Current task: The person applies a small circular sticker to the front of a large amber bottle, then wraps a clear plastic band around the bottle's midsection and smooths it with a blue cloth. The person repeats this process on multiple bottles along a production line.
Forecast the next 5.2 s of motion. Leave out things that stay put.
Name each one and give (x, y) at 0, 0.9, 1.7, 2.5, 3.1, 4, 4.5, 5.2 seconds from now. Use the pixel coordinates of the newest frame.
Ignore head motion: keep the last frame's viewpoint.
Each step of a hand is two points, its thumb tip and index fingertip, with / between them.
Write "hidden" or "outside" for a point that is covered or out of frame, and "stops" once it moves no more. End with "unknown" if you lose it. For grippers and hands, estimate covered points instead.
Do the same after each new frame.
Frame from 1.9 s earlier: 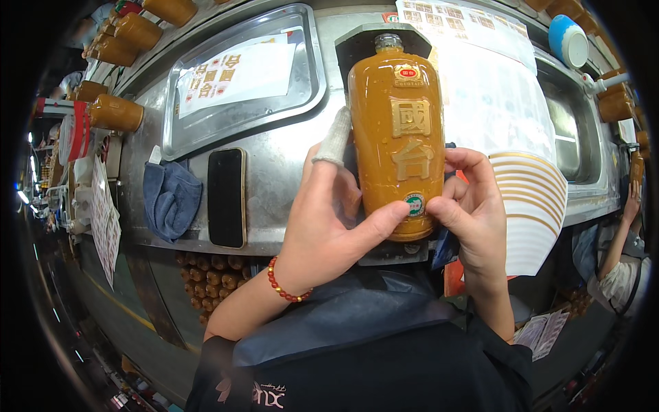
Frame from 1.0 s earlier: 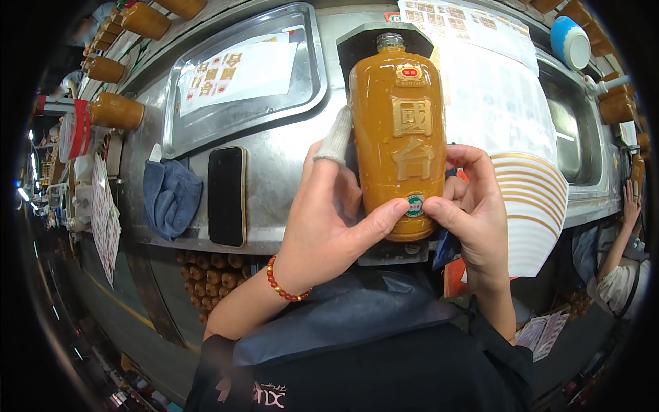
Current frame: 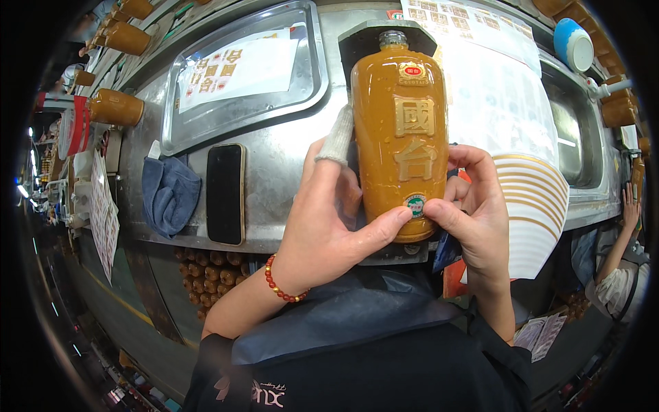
clear pinkish decal band: hidden hidden hidden hidden hidden (288, 245) (358, 229) (411, 215)
blue plastic scraper: (446, 250) (446, 250) (448, 253) (466, 203) (446, 227) (441, 292) (444, 335) (488, 254)
left hand: (396, 216)/(350, 122) (390, 208)/(349, 124) (391, 206)/(350, 124) (413, 222)/(354, 195) (362, 221)/(338, 124) (289, 342)/(295, 268) outside (357, 212)/(351, 161)
right hand: (420, 206)/(445, 152) (420, 204)/(444, 153) (420, 207)/(444, 152) (456, 212)/(462, 186) (458, 241)/(449, 211) (435, 317)/(435, 235) (401, 370)/(343, 316) (457, 213)/(462, 214)

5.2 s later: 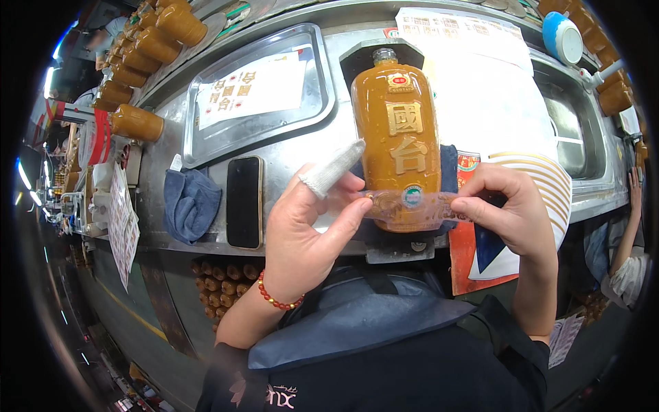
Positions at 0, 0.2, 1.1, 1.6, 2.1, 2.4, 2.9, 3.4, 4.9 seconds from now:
clear pinkish decal band: (412, 209) (407, 200) (404, 194) (401, 194) (406, 194) (409, 193) (410, 196) (404, 197) (402, 203)
blue plastic scraper: (488, 242) (486, 232) (481, 224) (472, 210) (460, 236) (465, 231) (459, 229) (477, 228) (468, 275)
left hand: (363, 208)/(356, 163) (358, 203)/(352, 161) (353, 198)/(348, 161) (356, 195)/(335, 138) (392, 198)/(366, 146) (385, 188)/(371, 145) (387, 187)/(368, 139) (413, 232)/(349, 123) (400, 222)/(357, 137)
right hand: (455, 205)/(461, 207) (451, 193)/(459, 196) (444, 185)/(450, 186) (444, 176)/(448, 175) (427, 208)/(441, 138) (434, 193)/(440, 136) (430, 188)/(432, 136) (444, 189)/(446, 176) (432, 236)/(435, 225)

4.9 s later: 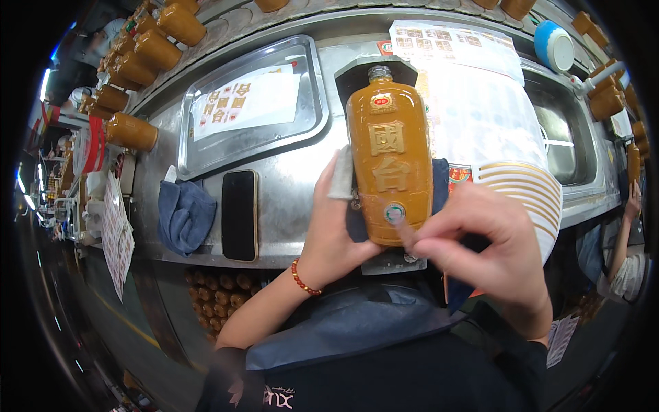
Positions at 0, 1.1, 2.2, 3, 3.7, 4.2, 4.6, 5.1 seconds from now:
small round green sticker: (394, 213) (384, 223) (407, 212) stops
clear pinkish decal band: (396, 218) (552, 133) (471, 230) (411, 213) (413, 210) (417, 212) (415, 209) (412, 210)
blue plastic scraper: (460, 285) (573, 159) hidden (482, 250) (479, 239) (490, 243) (486, 237) (481, 234)
left hand: (394, 234)/(352, 152) (379, 246)/(349, 169) (404, 273)/(361, 140) (370, 222)/(363, 171) (370, 218)/(360, 171) (371, 222)/(360, 171) (371, 219)/(360, 189) (374, 212)/(362, 199)
right hand: (426, 249)/(429, 239) (564, 140)/(568, 143) (541, 259)/(541, 242) (459, 207)/(458, 205) (455, 197)/(456, 199) (465, 205)/(465, 203) (461, 197)/(459, 197) (456, 193)/(453, 194)

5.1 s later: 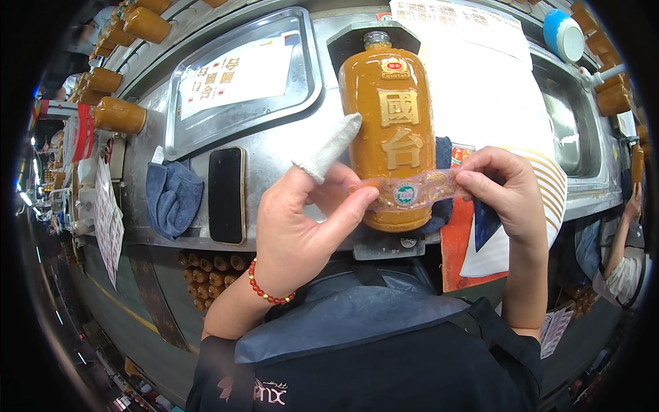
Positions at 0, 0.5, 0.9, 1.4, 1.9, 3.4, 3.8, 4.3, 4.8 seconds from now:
small round green sticker: (405, 194) (405, 194) (406, 195) (404, 193) (405, 193) (372, 190) (374, 193) (377, 195) (381, 196)
clear pinkish decal band: (410, 192) (401, 192) (400, 192) (397, 189) (395, 188) (379, 186) stops
blue plastic scraper: (485, 221) (476, 206) (453, 215) (456, 220) (454, 219) (448, 229) (451, 234) (450, 224) (452, 223)
left hand: (367, 193)/(354, 178) (367, 184)/(321, 107) (383, 177)/(351, 110) (391, 195)/(353, 123) (394, 202)/(353, 142) (404, 180)/(368, 157) (404, 222)/(357, 124) (399, 181)/(370, 148) (391, 190)/(357, 132)
right hand: (458, 176)/(455, 176) (451, 164)/(450, 143) (426, 172)/(423, 125) (424, 181)/(422, 126) (421, 179)/(421, 124) (417, 184)/(426, 129) (420, 194)/(424, 139) (423, 182)/(423, 137) (427, 180)/(423, 139)

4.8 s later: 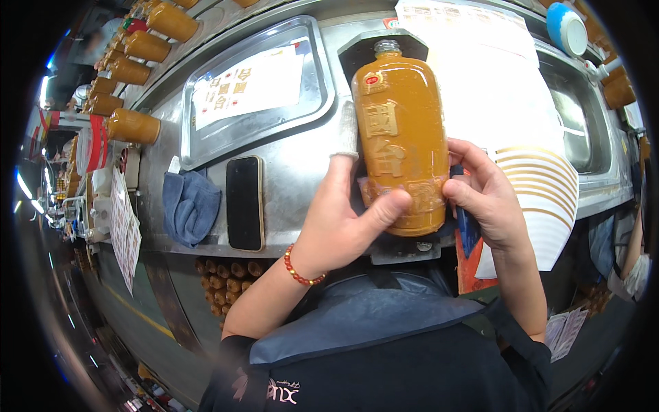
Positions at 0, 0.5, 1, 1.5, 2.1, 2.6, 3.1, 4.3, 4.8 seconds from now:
small round green sticker: (400, 202) (405, 203) (404, 201) (402, 199) (442, 196) (441, 198) hidden (482, 275) hidden
clear pinkish decal band: (396, 194) (412, 196) (410, 195) (410, 195) (429, 194) (430, 195) hidden (483, 278) (448, 256)
blue plastic scraper: (466, 227) (469, 226) (470, 225) (471, 232) (485, 229) (482, 231) (489, 243) (518, 311) (507, 296)
left hand: (406, 196)/(372, 140) (399, 193)/(371, 135) (406, 187)/(380, 154) (417, 230)/(372, 144) (416, 231)/(372, 184) (400, 204)/(374, 158) (417, 241)/(429, 196) (460, 288)/(478, 257) (404, 245)/(405, 186)
right hand: (442, 185)/(436, 144) (445, 187)/(439, 145) (444, 186)/(439, 145) (446, 188)/(441, 149) (466, 185)/(461, 163) (463, 188)/(460, 163) (464, 217)/(460, 166) (494, 289)/(500, 278) (481, 269)/(482, 263)

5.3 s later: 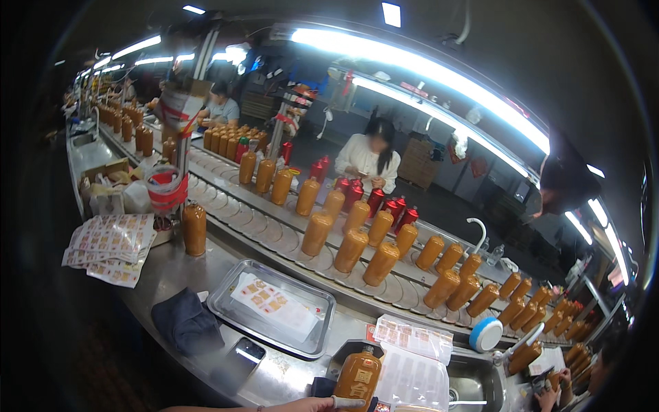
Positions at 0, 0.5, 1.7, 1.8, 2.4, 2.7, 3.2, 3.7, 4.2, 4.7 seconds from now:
clear pinkish decal band: hidden hidden (464, 374) (455, 391) hidden hidden hidden (467, 375) (423, 393) outside
blue plastic scraper: hidden hidden (475, 395) (468, 400) hidden hidden hidden (493, 391) (465, 406) hidden
left hand: outside/(362, 402) outside/(350, 397) (298, 369)/(299, 353) (287, 368)/(286, 352) (287, 375)/(290, 357) (278, 380)/(282, 363) (276, 381)/(284, 366) outside/(350, 377) outside/(354, 375) outside/(409, 399)
right hand: outside outside (470, 389)/(471, 390) (463, 399)/(466, 399) (450, 396)/(456, 394) (453, 396)/(460, 393) (492, 402)/(501, 396) (482, 374)/(484, 373) (449, 390)/(450, 386) outside

